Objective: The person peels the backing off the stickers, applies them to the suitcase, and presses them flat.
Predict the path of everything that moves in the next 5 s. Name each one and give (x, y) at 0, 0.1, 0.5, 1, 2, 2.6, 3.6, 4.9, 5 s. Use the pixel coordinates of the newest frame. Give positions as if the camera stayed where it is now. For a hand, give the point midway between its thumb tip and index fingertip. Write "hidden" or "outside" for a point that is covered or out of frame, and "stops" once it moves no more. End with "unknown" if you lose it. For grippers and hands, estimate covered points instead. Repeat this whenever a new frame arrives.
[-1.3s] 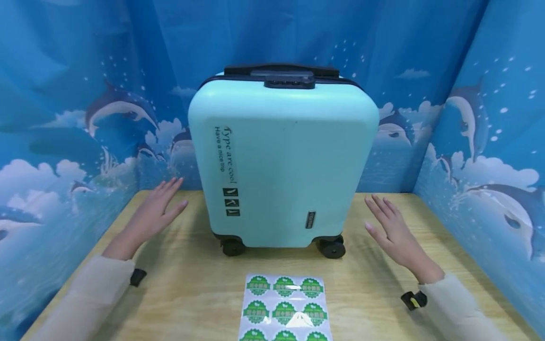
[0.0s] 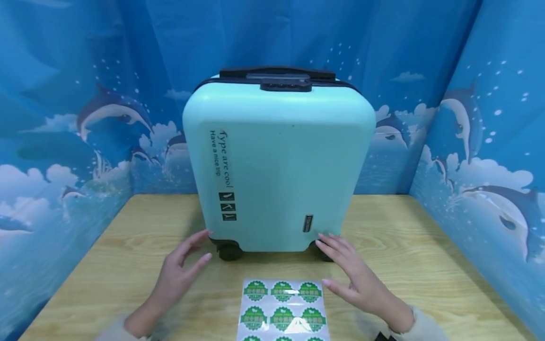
left hand: (209, 242) (215, 246) (231, 256) (245, 269) (247, 282) (247, 283) (250, 280) (258, 276) (260, 278)
right hand: (320, 261) (313, 264) (292, 268) (272, 276) (257, 284) (258, 286) (259, 287) (262, 284) (263, 284)

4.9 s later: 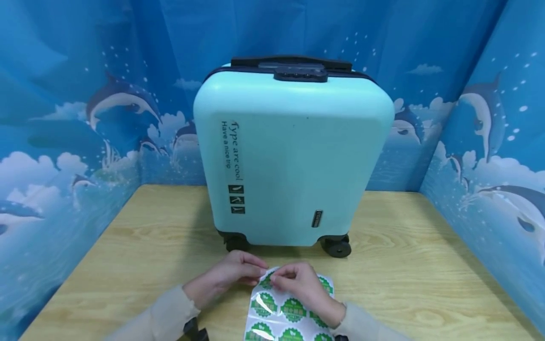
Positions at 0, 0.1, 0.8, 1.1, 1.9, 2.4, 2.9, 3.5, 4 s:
white sheet of green stickers: (292, 310) (292, 310) (298, 289) (298, 287) (302, 287) (305, 289) (305, 292) (299, 296) (291, 296)
round green sticker: (267, 280) (267, 281) (272, 280) (273, 281) (274, 281) (276, 279) (281, 278) (287, 273) (295, 259)
left hand: (265, 271) (267, 272) (269, 277) (271, 278) (270, 276) (265, 272) (261, 269) (254, 267) (251, 263)
right hand: (270, 278) (270, 279) (272, 281) (272, 282) (275, 280) (280, 280) (287, 279) (297, 275) (304, 263)

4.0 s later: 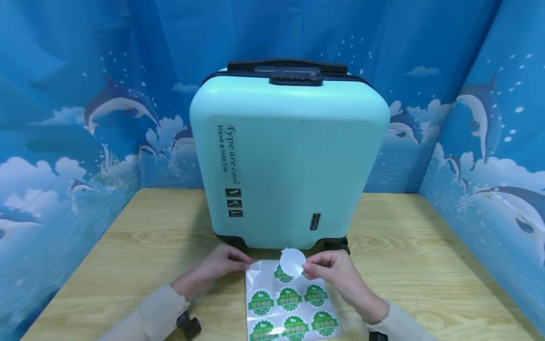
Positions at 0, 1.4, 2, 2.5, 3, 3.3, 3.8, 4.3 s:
round green sticker: (293, 261) (289, 234) (283, 228) (283, 224) (286, 224) (287, 223) (288, 222) (287, 205)
left hand: (250, 266) (270, 248) (276, 242) (280, 238) (284, 240) (284, 238) (274, 224) (272, 209)
right hand: (302, 266) (298, 240) (293, 234) (291, 229) (288, 231) (289, 230) (294, 233) (301, 212)

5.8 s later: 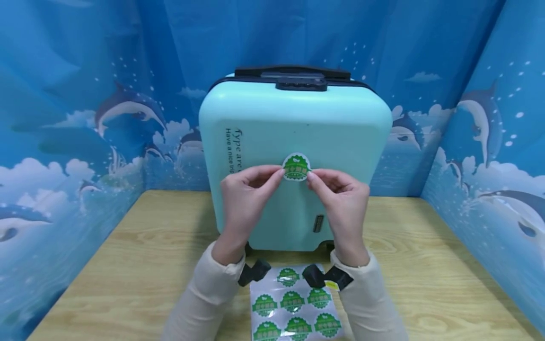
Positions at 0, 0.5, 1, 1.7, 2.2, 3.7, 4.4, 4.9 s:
round green sticker: (296, 167) (296, 152) (298, 146) stops
left hand: (282, 168) (280, 151) (282, 145) (276, 143) (275, 141) (302, 134) (310, 141) (297, 149)
right hand: (309, 172) (312, 155) (315, 148) (312, 146) (312, 145) (311, 145) (316, 151) (316, 164)

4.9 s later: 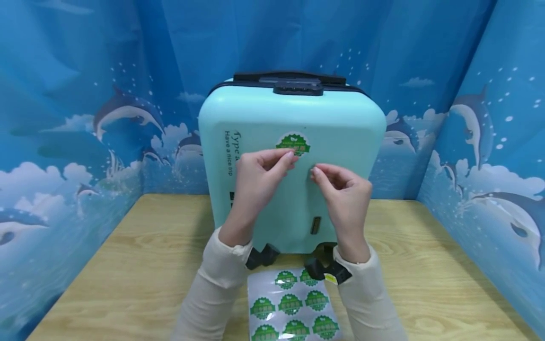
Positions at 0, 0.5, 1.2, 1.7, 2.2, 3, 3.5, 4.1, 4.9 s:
left hand: (294, 152) (275, 167) (269, 207) (265, 232) (262, 251) (270, 269) (274, 272) (274, 273) (274, 282)
right hand: (313, 167) (308, 194) (296, 234) (299, 250) (297, 260) (293, 272) (290, 275) (291, 276) (291, 285)

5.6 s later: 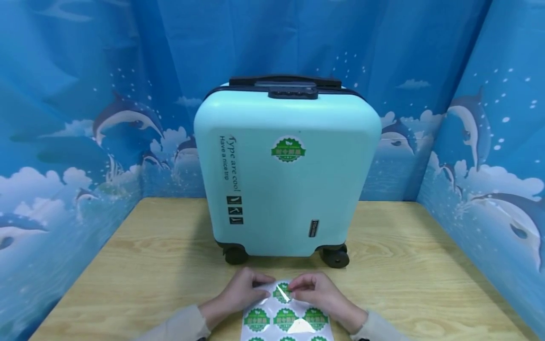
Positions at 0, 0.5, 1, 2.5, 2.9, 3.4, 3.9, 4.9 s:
white sheet of green stickers: (285, 318) (287, 319) (289, 315) (295, 309) (292, 308) stops
left hand: (272, 289) (272, 289) (273, 285) (277, 281) stops
right hand: (289, 291) (289, 289) (289, 287) (289, 276) stops

